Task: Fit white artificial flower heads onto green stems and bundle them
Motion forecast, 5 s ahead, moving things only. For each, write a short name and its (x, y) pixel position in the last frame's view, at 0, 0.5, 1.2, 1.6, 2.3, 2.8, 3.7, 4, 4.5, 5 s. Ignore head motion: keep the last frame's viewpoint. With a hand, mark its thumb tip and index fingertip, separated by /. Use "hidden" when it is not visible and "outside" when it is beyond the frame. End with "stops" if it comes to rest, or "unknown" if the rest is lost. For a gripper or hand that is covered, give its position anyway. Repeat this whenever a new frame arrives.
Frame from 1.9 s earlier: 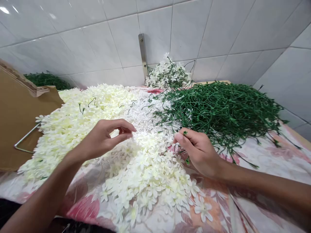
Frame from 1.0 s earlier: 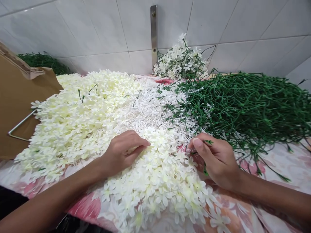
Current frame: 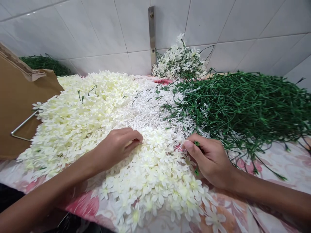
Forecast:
green branched plastic stem: (196, 154) (199, 154) (193, 161) (191, 160) (183, 160) (189, 153) (190, 157) (190, 156) (194, 157) (199, 156)
white artificial flower head: hidden hidden (184, 152) (181, 146) (181, 148) (179, 142) (178, 143) (177, 144) (179, 143) (179, 141)
left hand: (139, 142)/(141, 143) (141, 139)/(139, 140) (180, 149)/(177, 148) (173, 143)/(171, 146) (173, 149)/(176, 152) (172, 139)/(172, 143) (176, 139)/(174, 144) (172, 138)/(174, 143) (176, 139)/(177, 144) (177, 137)/(178, 140)
right hand: (185, 142)/(190, 156) (184, 144)/(185, 153) (185, 152)/(182, 158) (184, 150)/(194, 162) (190, 154)/(183, 157) (183, 146)/(180, 143) (185, 145)/(178, 146) (183, 146)/(177, 145) (184, 144)/(179, 143) (189, 145)/(182, 145)

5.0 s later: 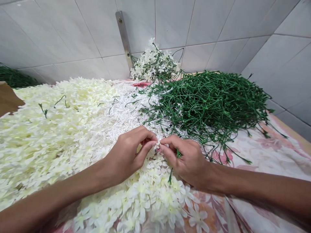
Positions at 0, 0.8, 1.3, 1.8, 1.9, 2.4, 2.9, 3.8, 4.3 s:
green branched plastic stem: (177, 157) (167, 155) (160, 157) (161, 157) (161, 157) (168, 166) (171, 165) (170, 169) (172, 166)
white artificial flower head: (157, 145) (151, 142) (148, 150) (147, 151) (148, 151) (153, 146) (155, 144) stops
left hand: (153, 141)/(155, 145) (149, 141)/(151, 144) (141, 149)/(146, 149) (141, 149)/(144, 151) (142, 150)/(144, 150) (148, 144)/(151, 144) (151, 140)/(156, 140) (151, 140)/(153, 142) (151, 141)/(153, 144)
right hand: (167, 147)/(161, 148) (160, 147)/(159, 151) (156, 154)/(166, 164) (157, 154)/(165, 164) (156, 154)/(166, 164) (157, 145)/(158, 154) (160, 145)/(166, 158) stops

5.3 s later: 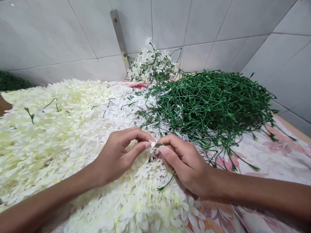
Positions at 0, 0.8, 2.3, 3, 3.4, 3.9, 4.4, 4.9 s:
green branched plastic stem: (173, 173) (175, 173) (182, 169) (177, 172) stops
white artificial flower head: (154, 145) (158, 144) (177, 134) (169, 137) (167, 139) (166, 140) stops
left hand: (149, 143)/(153, 144) (149, 140)/(153, 140) (123, 130)/(122, 127) (130, 152)/(145, 151) (135, 151)/(150, 150) (136, 152)/(152, 149) (134, 152)/(146, 144) (138, 154)/(149, 150)
right hand: (160, 147)/(157, 152) (166, 144)/(166, 152) (182, 139)/(181, 149) (175, 140)/(175, 150) (175, 142)/(175, 152) (174, 142)/(173, 151) stops

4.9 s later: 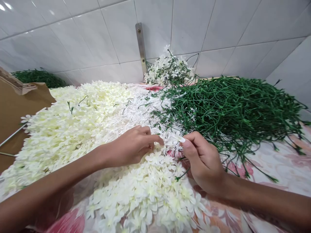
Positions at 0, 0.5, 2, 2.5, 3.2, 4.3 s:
green branched plastic stem: (187, 168) (187, 168) (184, 169) (177, 167) (161, 175) (162, 174)
white artificial flower head: (177, 138) (178, 138) (173, 141) (170, 155) hidden hidden
left hand: (151, 148)/(161, 146) (152, 144)/(155, 135) (150, 149)/(155, 151) (148, 146)/(151, 144) (148, 144)/(154, 145) (151, 147)/(160, 150)
right hand: (185, 141)/(184, 150) (185, 141)/(184, 150) (180, 142)/(180, 151) (180, 155)/(176, 161) (169, 171)/(164, 174) (171, 172)/(166, 176)

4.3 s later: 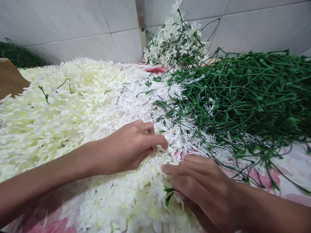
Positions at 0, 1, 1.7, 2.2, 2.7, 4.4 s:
green branched plastic stem: (170, 192) (170, 193) (168, 195) (169, 195) (191, 209) (208, 194)
left hand: (154, 148)/(164, 151) (152, 147)/(157, 142) (155, 150)/(161, 155) (156, 151)/(161, 143) (156, 157)/(162, 162) (127, 173)/(132, 176)
right hand: (184, 193)/(175, 192) (183, 188)/(178, 195) (180, 190)/(174, 194) (182, 190)/(175, 196) outside/(207, 226) (206, 164)/(201, 163)

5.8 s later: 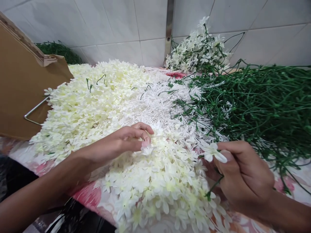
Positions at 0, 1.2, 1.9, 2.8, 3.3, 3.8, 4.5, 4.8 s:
green branched plastic stem: (217, 177) (232, 171) (218, 168) (206, 165) (216, 170) (213, 151) (205, 135) (201, 137)
white artificial flower head: (212, 152) (223, 171) (208, 170) (194, 162) (224, 162) (208, 129) (214, 132) (218, 148)
white artificial flower head: (147, 148) (223, 151) (206, 151) (198, 149) (196, 137) (190, 130) (192, 128) (193, 131)
left hand: (146, 143)/(147, 149) (218, 146)/(217, 151) (197, 148)/(199, 149) (193, 145)/(195, 151) (197, 135)/(188, 141) (192, 127)/(187, 127) (193, 128)/(190, 122) (193, 134)/(194, 124)
right hand: (219, 153)/(211, 155) (232, 156)/(223, 164) (217, 154)/(206, 156) (207, 153)/(200, 159) (221, 149)/(215, 151) (217, 136)/(217, 147) (204, 135)/(199, 128) (203, 139)/(195, 135)

